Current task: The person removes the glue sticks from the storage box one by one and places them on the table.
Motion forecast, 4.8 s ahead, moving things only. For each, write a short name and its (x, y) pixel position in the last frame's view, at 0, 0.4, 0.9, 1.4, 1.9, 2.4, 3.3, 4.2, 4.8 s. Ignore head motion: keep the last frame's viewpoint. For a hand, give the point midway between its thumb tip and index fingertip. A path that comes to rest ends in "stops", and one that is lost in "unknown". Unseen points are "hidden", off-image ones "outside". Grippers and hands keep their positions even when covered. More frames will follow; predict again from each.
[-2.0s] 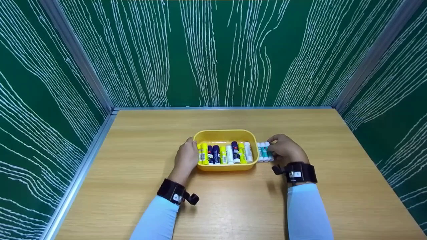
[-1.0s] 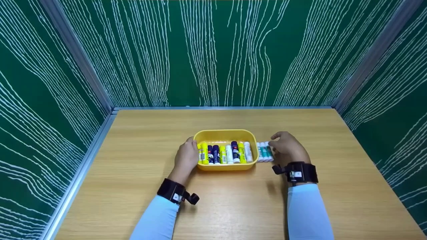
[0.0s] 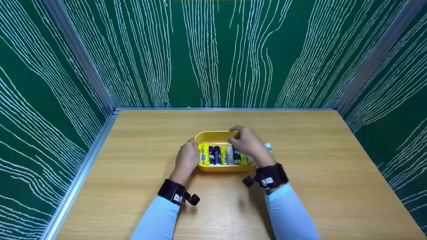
large yellow glue stick: (206, 154) (206, 154) (206, 154) (206, 153) (206, 154) (207, 153) (206, 152) (208, 151) (224, 137)
right hand: (236, 135) (220, 142) (215, 148) (213, 149) (213, 151) (214, 150) (214, 149) (215, 147) (231, 132)

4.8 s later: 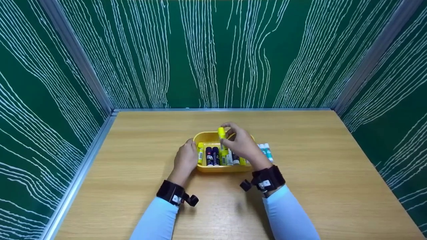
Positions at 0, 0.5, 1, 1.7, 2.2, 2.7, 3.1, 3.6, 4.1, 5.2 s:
large yellow glue stick: (222, 137) (245, 130) (266, 134) (274, 149) stops
right hand: (229, 132) (252, 124) (272, 126) (281, 142) (279, 143) (280, 142) (280, 143) (281, 143) (283, 140) (236, 145)

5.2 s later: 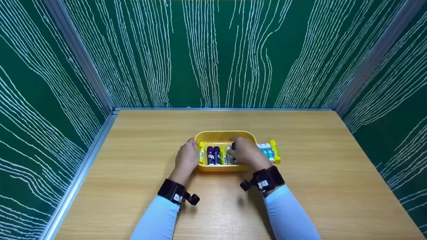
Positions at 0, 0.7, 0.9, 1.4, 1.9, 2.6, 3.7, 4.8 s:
white glue stick: (230, 155) (229, 155) (229, 155) (229, 154) (228, 153) (230, 151) (275, 139) (281, 151)
right hand: (237, 144) (236, 149) (236, 150) (235, 148) (233, 151) (233, 145) (280, 131) (287, 143)

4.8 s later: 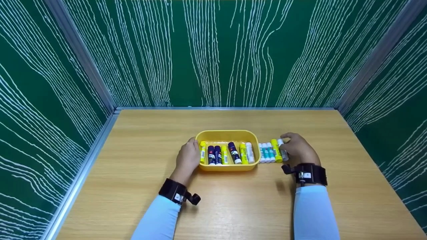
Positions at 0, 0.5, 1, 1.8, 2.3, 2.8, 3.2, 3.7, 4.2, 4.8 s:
right hand: (289, 142) (291, 142) (290, 144) (290, 142) (291, 143) (290, 143) (291, 141) (276, 131) (242, 141) (238, 144)

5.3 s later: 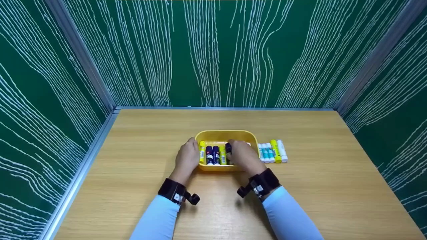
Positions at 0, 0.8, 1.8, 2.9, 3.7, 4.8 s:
dark purple glue stick: (229, 151) (231, 147) (267, 133) (290, 145) (288, 149) (288, 149)
right hand: (236, 147) (236, 141) (273, 127) (296, 137) (295, 142) (296, 143)

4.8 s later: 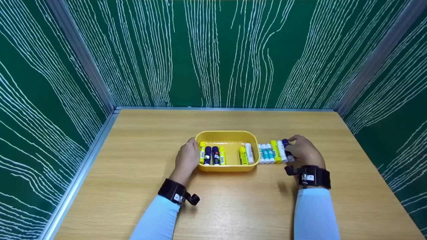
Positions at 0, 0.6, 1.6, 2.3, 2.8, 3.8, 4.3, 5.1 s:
yellow glue stick: (243, 156) (243, 156) (243, 156) (243, 156) (243, 156) (235, 154) stops
right hand: (296, 144) (296, 145) (297, 143) (281, 132) (250, 141) (244, 155) (240, 152) (241, 150)

